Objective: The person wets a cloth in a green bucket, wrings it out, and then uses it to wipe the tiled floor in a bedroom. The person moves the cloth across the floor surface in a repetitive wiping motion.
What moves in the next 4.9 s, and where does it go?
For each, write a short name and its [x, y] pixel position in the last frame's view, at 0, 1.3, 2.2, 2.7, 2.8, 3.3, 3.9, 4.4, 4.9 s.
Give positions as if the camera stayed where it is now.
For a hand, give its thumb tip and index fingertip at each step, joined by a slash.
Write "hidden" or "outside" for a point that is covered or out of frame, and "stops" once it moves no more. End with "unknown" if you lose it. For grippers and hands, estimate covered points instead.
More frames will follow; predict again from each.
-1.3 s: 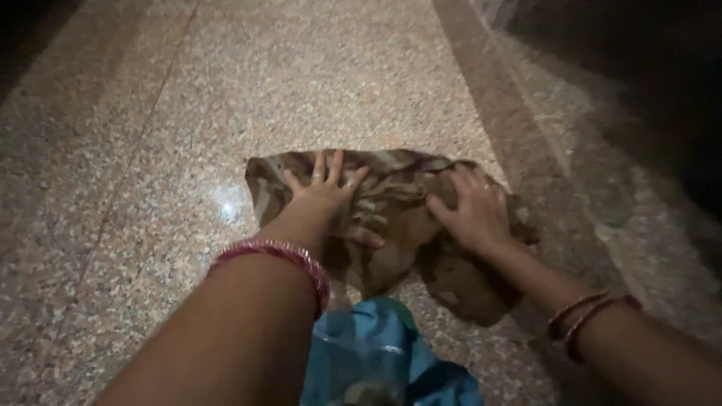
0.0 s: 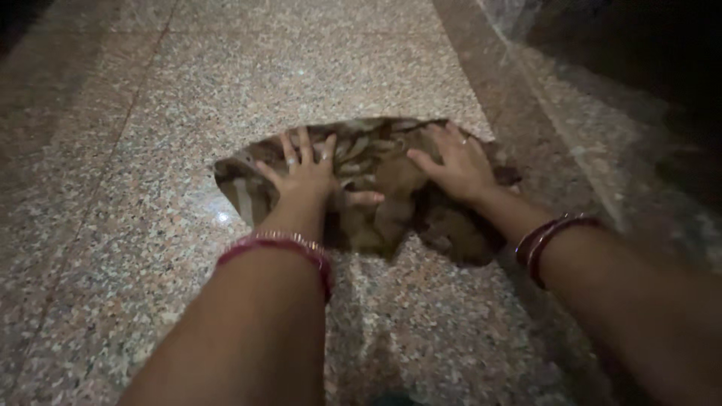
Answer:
brown patterned cloth: [370, 180] [241, 198] [233, 299] [169, 208] [127, 213] outside outside outside outside
left hand: [382, 205]/[331, 134] [228, 199]/[189, 156] [213, 345]/[181, 261] [153, 235]/[121, 172] [111, 238]/[71, 177] outside outside outside outside
right hand: [412, 157]/[427, 129] [264, 161]/[295, 134] [274, 278]/[280, 211] [198, 181]/[217, 134] [152, 184]/[172, 137] [2, 294]/[24, 224] outside/[6, 215] outside [16, 370]/[21, 296]

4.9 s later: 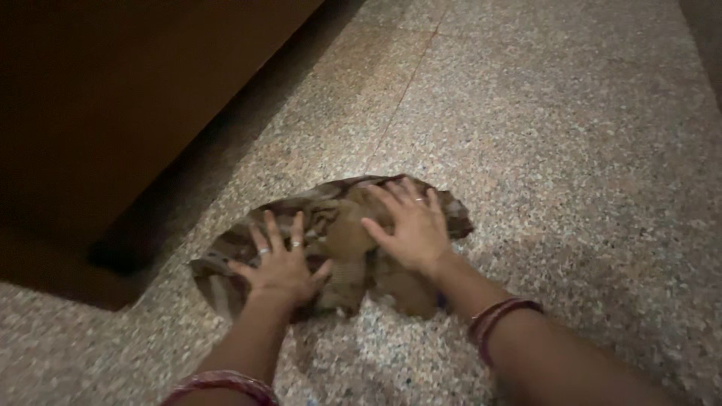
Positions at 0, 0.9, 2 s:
brown patterned cloth: [336, 245] [528, 231] [404, 213]
left hand: [334, 267]/[297, 214] [524, 250]/[505, 186] [400, 244]/[384, 166]
right hand: [364, 224]/[370, 185] [574, 216]/[598, 185] [432, 213]/[467, 171]

